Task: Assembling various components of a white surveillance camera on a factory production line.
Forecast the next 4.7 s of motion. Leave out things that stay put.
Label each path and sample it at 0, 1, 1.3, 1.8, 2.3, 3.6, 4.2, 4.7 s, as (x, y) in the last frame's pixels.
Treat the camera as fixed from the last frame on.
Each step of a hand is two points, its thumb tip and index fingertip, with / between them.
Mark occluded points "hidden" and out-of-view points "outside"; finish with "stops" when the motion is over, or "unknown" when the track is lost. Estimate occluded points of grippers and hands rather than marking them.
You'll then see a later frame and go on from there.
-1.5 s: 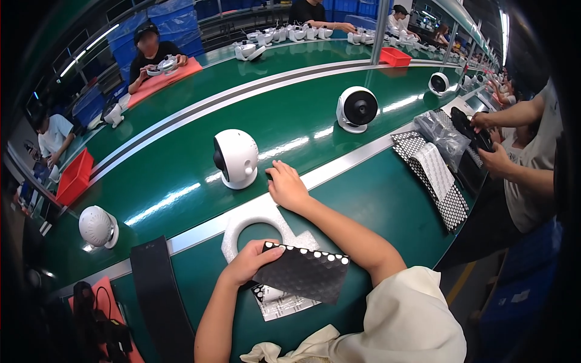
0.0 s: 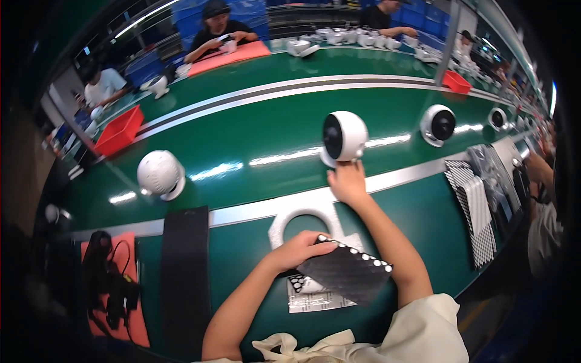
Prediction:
white surveillance camera: (344, 139) (313, 183) (294, 218) (291, 218) (303, 213) (296, 227) stops
black adhesive pad sheet: (340, 274) (339, 278) (345, 293) (321, 274) (275, 300) (309, 252) (313, 253) (316, 249)
left hand: (333, 246)/(336, 251) (345, 255)/(344, 257) (364, 283)/(351, 273) (322, 263)/(315, 250) (255, 284)/(264, 276) (307, 238)/(288, 238) (310, 243)/(300, 234) (303, 237)/(296, 227)
right hand: (330, 173)/(338, 160) (376, 157)/(348, 159) (347, 181)/(336, 198) (316, 196)/(308, 208) (331, 179)/(325, 205) (313, 242)/(315, 220) (315, 235)/(322, 226) (334, 227)/(331, 216)

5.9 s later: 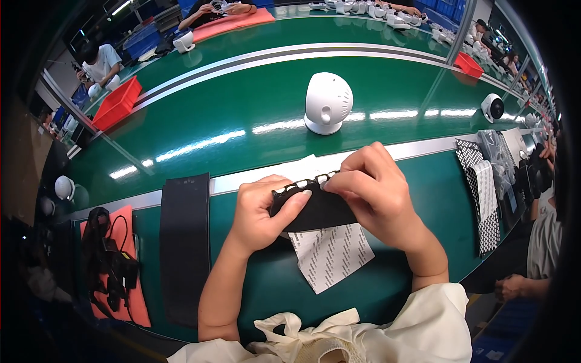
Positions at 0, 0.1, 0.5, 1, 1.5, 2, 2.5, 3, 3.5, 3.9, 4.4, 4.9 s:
black adhesive pad sheet: (322, 221) (321, 221) (370, 235) (354, 236) (357, 237) (357, 237) (357, 237) (353, 244) (353, 240) (358, 240) stops
left hand: (305, 197)/(301, 197) (306, 199)/(304, 196) (354, 262)/(348, 248) (339, 265)/(336, 256) (346, 257)/(339, 250) (348, 258)/(338, 252) (346, 256)/(333, 254) (348, 255)/(335, 254) (343, 257)/(331, 254) stops
right hand: (341, 190)/(335, 184) (342, 192)/(337, 186) (344, 182)/(338, 154) (291, 176)/(277, 156) (297, 177)/(283, 162) (302, 176)/(287, 167) (304, 179)/(291, 174) (304, 195)/(285, 185) (307, 196)/(270, 178) (343, 182)/(325, 165) (325, 170)/(323, 168) (325, 175)/(325, 171)

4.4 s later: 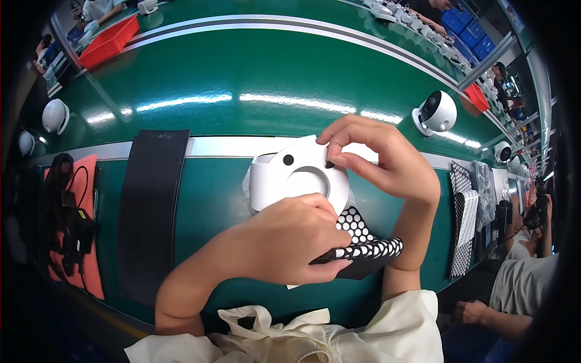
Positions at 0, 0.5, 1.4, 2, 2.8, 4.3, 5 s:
black adhesive pad sheet: (359, 247) (358, 246) (353, 265) (334, 264) (323, 210) (312, 207) (309, 199)
left hand: (340, 265)/(326, 254) (339, 265)/(324, 256) (345, 261)/(335, 249) (346, 259)/(335, 245) (320, 193)/(319, 148) (295, 160)/(293, 165) (295, 152)/(289, 160)
right hand: (338, 159)/(336, 156) (338, 165)/(337, 161) (350, 186)/(340, 160) (350, 200)/(343, 161) (342, 188)/(359, 166) (356, 169)/(362, 147) (358, 154)/(368, 149)

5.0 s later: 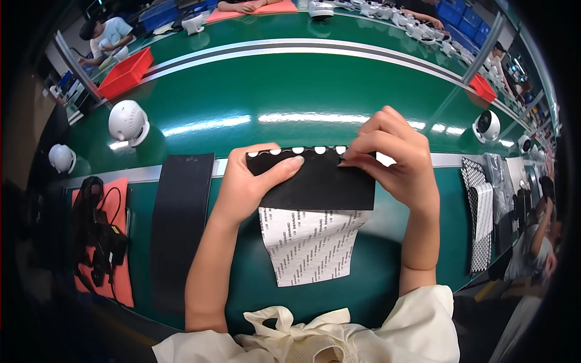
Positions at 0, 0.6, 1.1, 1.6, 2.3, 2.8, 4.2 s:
black adhesive pad sheet: (310, 204) (276, 220) (260, 208) stops
left hand: (296, 165)/(292, 173) (246, 180)/(255, 167) (243, 146)/(251, 141) stops
right hand: (350, 161)/(355, 155) (350, 205)/(344, 175) (322, 221)/(304, 195) (317, 219)/(294, 192) (314, 218)/(291, 195) (311, 215)/(294, 197) (354, 218)/(347, 211)

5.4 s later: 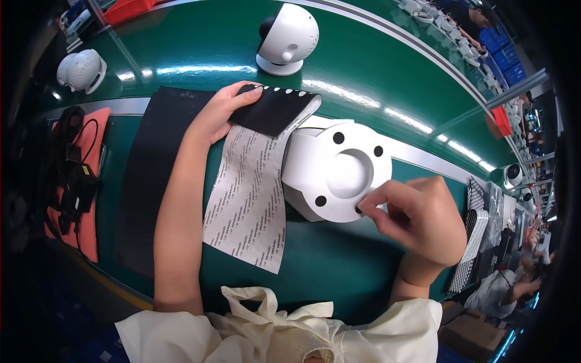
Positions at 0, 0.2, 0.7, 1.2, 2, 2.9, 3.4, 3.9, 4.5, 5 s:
white surveillance camera: (338, 171) (338, 171) (338, 171) (338, 171) (338, 171) (338, 171) (336, 180) (326, 198) (368, 136) (390, 66)
black adhesive pad sheet: (254, 165) (255, 165) (256, 164) (254, 164) (251, 166) (250, 166) (250, 165) (263, 165) (267, 163) (261, 166)
right hand: (374, 213)/(374, 210) (373, 225)/(375, 215) (377, 224)/(369, 204) (375, 192)/(395, 179) (349, 206)/(387, 179) (348, 214)/(396, 209) (367, 169)/(378, 169) (348, 170)/(374, 157) (399, 134)/(399, 138) (367, 103)/(367, 95)

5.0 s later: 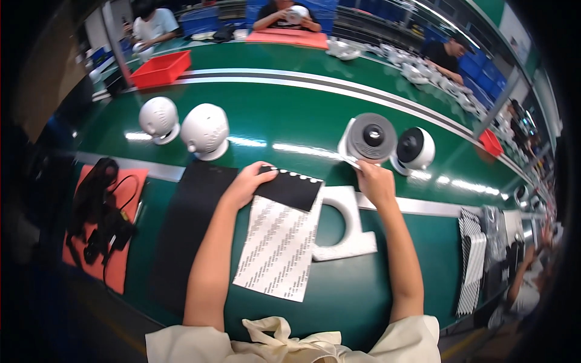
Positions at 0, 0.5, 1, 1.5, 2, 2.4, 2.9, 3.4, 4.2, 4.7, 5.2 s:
white surveillance camera: (368, 141) (380, 148) (394, 153) (408, 157) stops
black adhesive pad sheet: (281, 229) (278, 230) (278, 229) (278, 230) (279, 232) (279, 230) (283, 227) (281, 229) (277, 230) (264, 236) (287, 230)
white surveillance camera: (205, 131) (205, 131) (205, 131) (205, 131) (205, 131) (205, 131) (205, 131) (304, 143) (319, 155) (333, 201) (321, 215)
left hand: (276, 173)/(276, 170) (273, 174)/(272, 172) (272, 174)/(271, 172) (272, 173)/(272, 172) (278, 173)/(280, 171) (279, 174)/(279, 171) (277, 169)/(281, 166) (279, 172)/(282, 169) (265, 173)/(272, 169) (240, 173)/(252, 174) (289, 177)/(291, 171)
right hand: (360, 171)/(359, 165) (368, 178)/(373, 169) (378, 176)/(380, 177) (356, 201)/(358, 190) (346, 204)/(325, 179) (332, 204)/(332, 188) (347, 194)/(353, 193) (315, 175)/(314, 169) (407, 169)/(389, 167) (370, 204)/(350, 210) (352, 208)/(340, 213)

